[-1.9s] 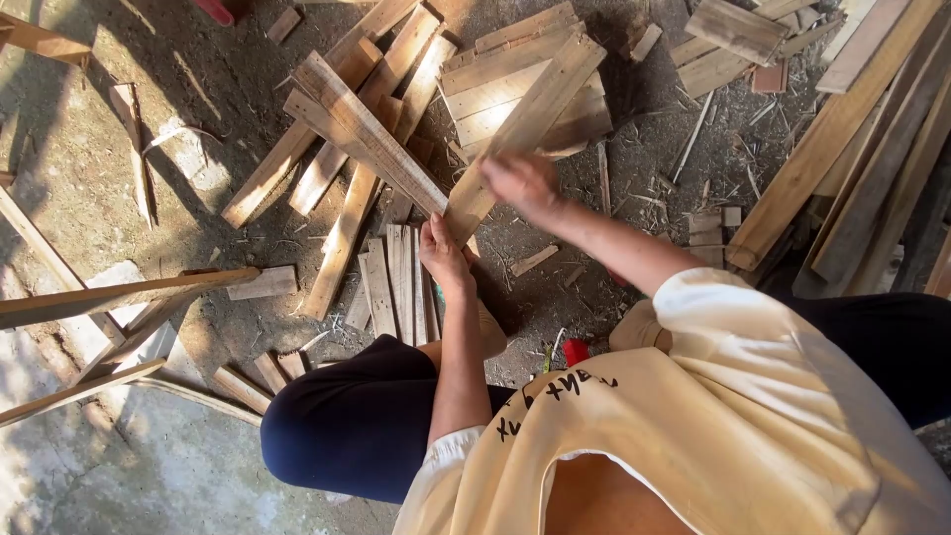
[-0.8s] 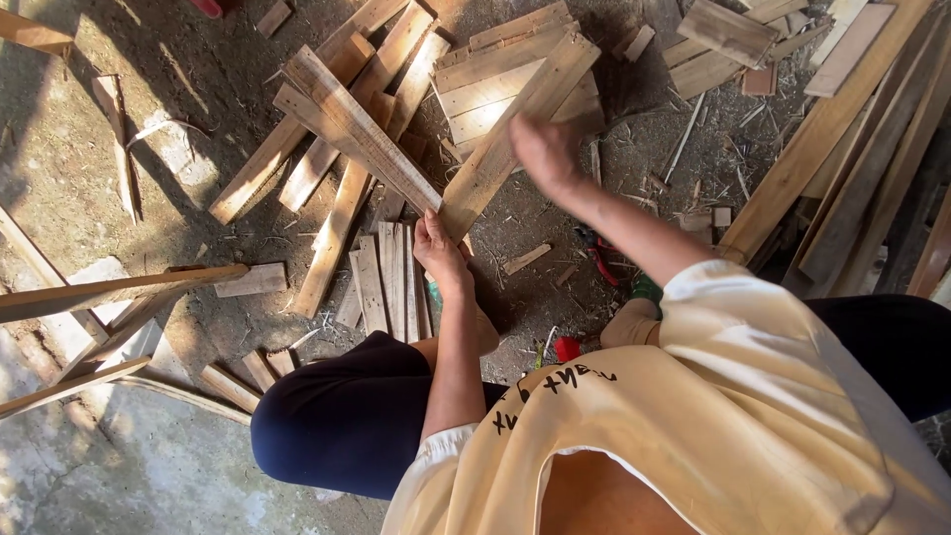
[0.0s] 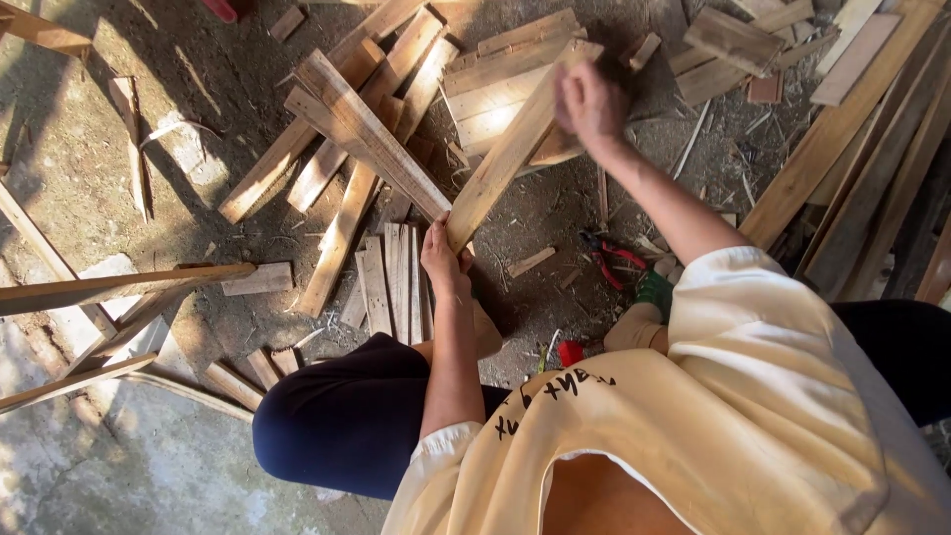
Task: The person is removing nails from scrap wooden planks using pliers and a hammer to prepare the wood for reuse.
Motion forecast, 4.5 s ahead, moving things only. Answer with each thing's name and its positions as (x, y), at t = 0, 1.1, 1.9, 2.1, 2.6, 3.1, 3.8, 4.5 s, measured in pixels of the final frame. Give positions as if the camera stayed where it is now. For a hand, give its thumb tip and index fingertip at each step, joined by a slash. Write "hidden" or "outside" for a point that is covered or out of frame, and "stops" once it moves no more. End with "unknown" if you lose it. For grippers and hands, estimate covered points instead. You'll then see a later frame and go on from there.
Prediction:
light wooden plank with nails: (517, 144) (531, 139) (526, 144) (532, 131) (543, 138) (548, 121) (535, 117) (528, 137)
folded reddish sandpaper: (563, 97) (511, 147) hidden hidden hidden hidden hidden (642, 165)
left hand: (433, 223)/(446, 213) (497, 222)/(497, 233) (502, 229)/(498, 226) (503, 230)/(499, 226) (509, 239)/(503, 218) (509, 242)/(504, 221) (515, 232)/(519, 241) (503, 231)/(509, 231)
right hand: (569, 74)/(567, 81) (510, 136)/(517, 141) (539, 35)/(538, 43) (509, 125)/(521, 141) (569, 38)/(576, 44) (520, 165)/(527, 162) (504, 200)/(519, 204) (654, 156)/(655, 162)

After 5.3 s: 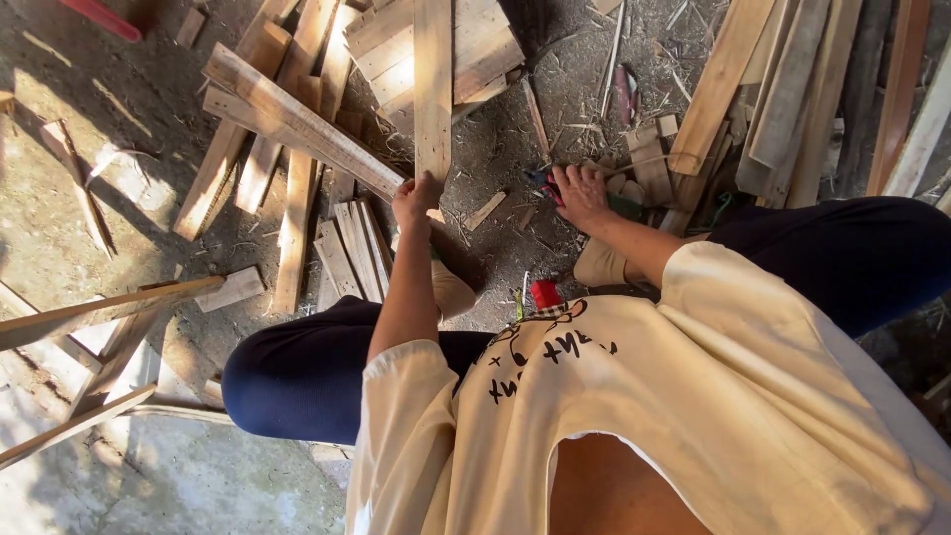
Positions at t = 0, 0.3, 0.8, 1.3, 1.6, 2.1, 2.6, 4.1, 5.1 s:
red-handled pliers: (553, 186) (553, 199) (553, 121) outside outside outside outside outside outside
left hand: (424, 171)/(419, 180) (383, 147)/(372, 146) (420, 161)/(421, 158) (434, 155)/(440, 139) (435, 154)/(437, 144) (434, 152)/(438, 146) (434, 150)/(441, 153) (431, 151)/(432, 143) (418, 139)/(428, 143)
right hand: (558, 207)/(556, 167) (551, 207)/(557, 175) (563, 159)/(568, 124) outside outside outside outside outside outside

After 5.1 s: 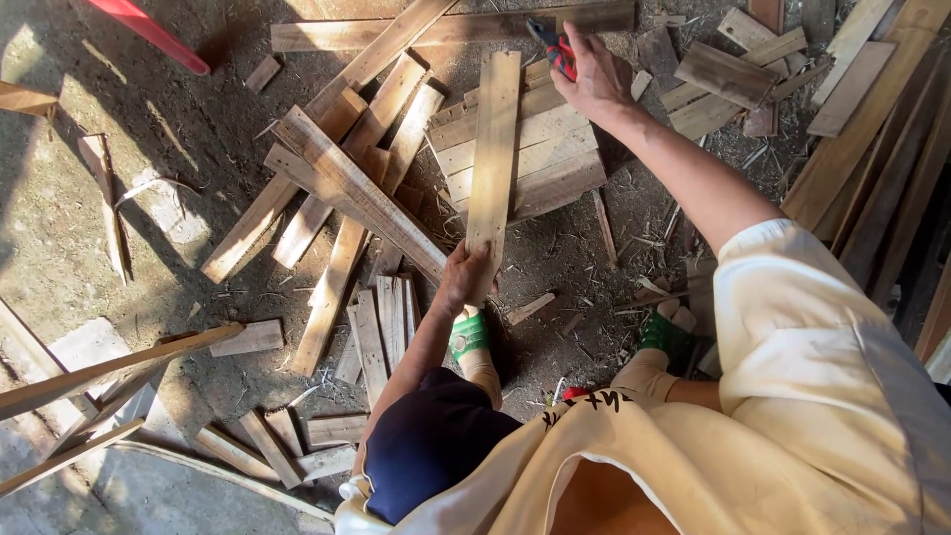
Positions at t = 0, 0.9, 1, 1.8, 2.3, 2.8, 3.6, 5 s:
light wooden plank with nails: (493, 168) (494, 168) (493, 165) (494, 186) (497, 184) (497, 182) (498, 183) (492, 212)
red-handled pliers: (556, 52) (549, 34) (537, 61) (626, 105) (598, 122) (591, 118) (595, 128) (553, 241)
left hand: (486, 243)/(492, 243) (484, 242)/(490, 242) (484, 240)/(489, 239) (420, 253)/(439, 215) (424, 250)/(441, 215) (423, 252)/(442, 216) (425, 249)/(440, 217) (532, 216)/(535, 210)
right hand: (556, 67)/(564, 15) (545, 52)/(558, 0) (541, 85)/(541, 35) (647, 103)/(649, 103) (635, 124)/(630, 94) (621, 113)/(619, 84) (605, 142)/(583, 99) (545, 240)/(539, 239)

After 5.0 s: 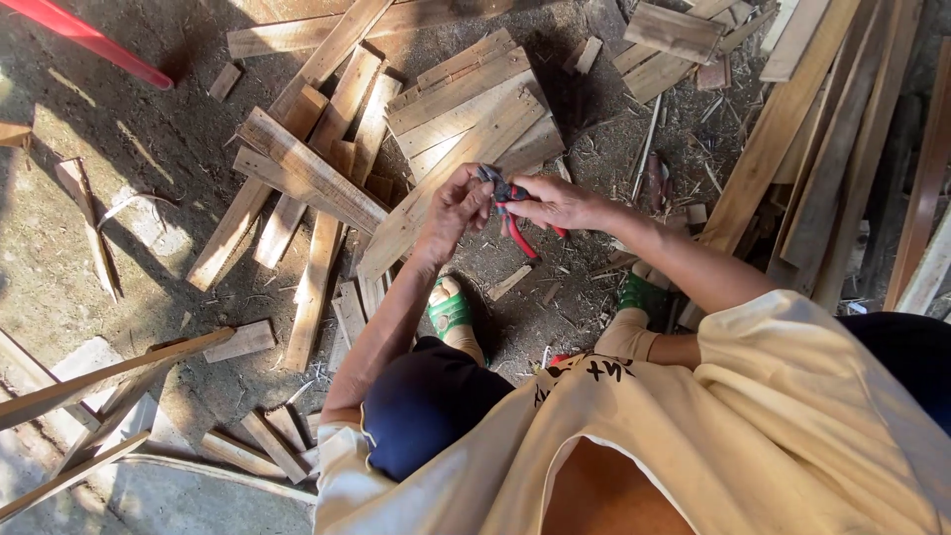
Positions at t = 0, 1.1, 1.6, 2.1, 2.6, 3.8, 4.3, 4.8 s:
red-handled pliers: (513, 204) (557, 118) (550, 103) (547, 101) (539, 105) (528, 166) (558, 186) (607, 181)
left hand: (490, 183)/(492, 177) (492, 169)/(475, 124) (485, 162)/(492, 135) (485, 165)/(491, 138) (492, 165)/(477, 124) (492, 151)/(495, 151) (513, 180)/(514, 194) (571, 206)/(570, 209)
right hand: (504, 203)/(500, 204) (571, 140)/(576, 133) (571, 111)/(579, 109) (576, 108)/(574, 92) (562, 111)/(549, 81) (540, 189)/(525, 154) (554, 194)/(555, 169) (589, 187)/(594, 174)

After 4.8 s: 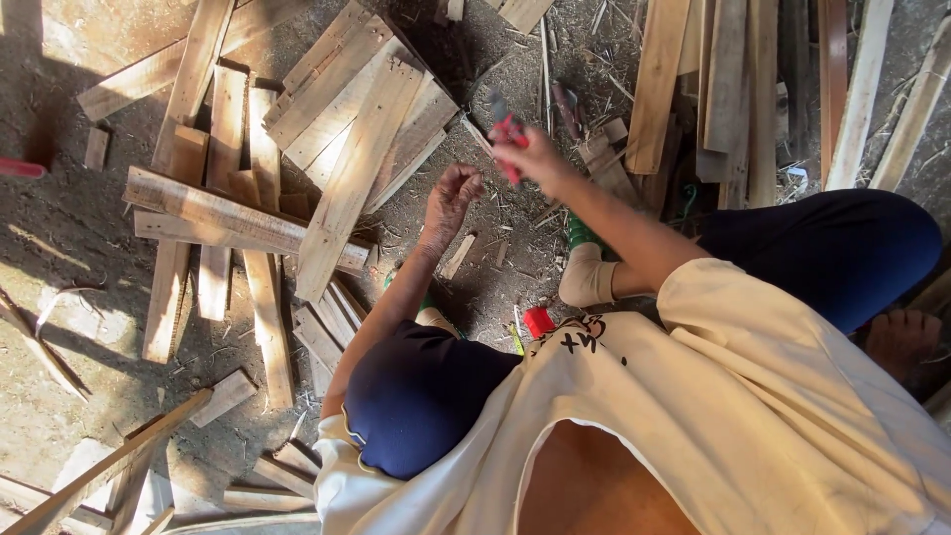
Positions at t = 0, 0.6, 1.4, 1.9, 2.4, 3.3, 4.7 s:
light wooden plank with nails: (358, 178) (354, 187) (385, 187) (378, 214) (393, 215) (415, 217) (412, 211)
red-handled pliers: (508, 137) (629, 46) (459, 91) (432, 121) (438, 115) (443, 127) (443, 125)
left hand: (480, 175)/(480, 178) (387, 196)/(350, 157) (383, 226)/(373, 197) (371, 234)/(379, 218) (391, 220)/(388, 192) (425, 229)/(407, 195) (419, 237)/(401, 196)
right hand: (493, 149)/(494, 134) (625, 43)/(625, 34) (459, 107)/(445, 81) (435, 134)/(417, 105) (448, 137)/(429, 106) (452, 140)/(441, 119) (452, 146)/(455, 137)

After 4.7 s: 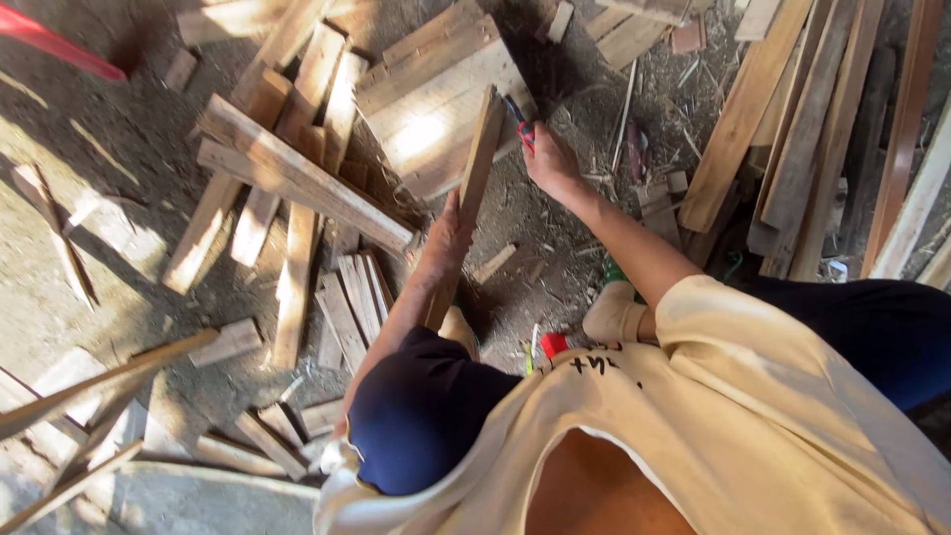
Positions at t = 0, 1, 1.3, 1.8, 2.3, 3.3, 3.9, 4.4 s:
light wooden plank with nails: (468, 201) (479, 208) (478, 205) (479, 206) (485, 208) (486, 199) (485, 210) (440, 193)
red-handled pliers: (523, 126) (548, 133) (546, 129) (548, 126) (566, 107) (561, 124) (558, 129) (583, 130)
left hand: (471, 228)/(465, 184) (489, 204)/(478, 187) (489, 204)/(483, 189) (487, 207)/(480, 189) (486, 219)/(473, 190) (481, 217)/(479, 196) (485, 237)/(478, 202) (447, 210)/(456, 160)
right hand: (526, 149)/(531, 141) (550, 143)/(550, 132) (549, 143)/(552, 129) (556, 137)/(561, 128) (560, 123)/(563, 122) (554, 127)/(552, 129) (545, 141)/(547, 144) (583, 138)/(589, 112)

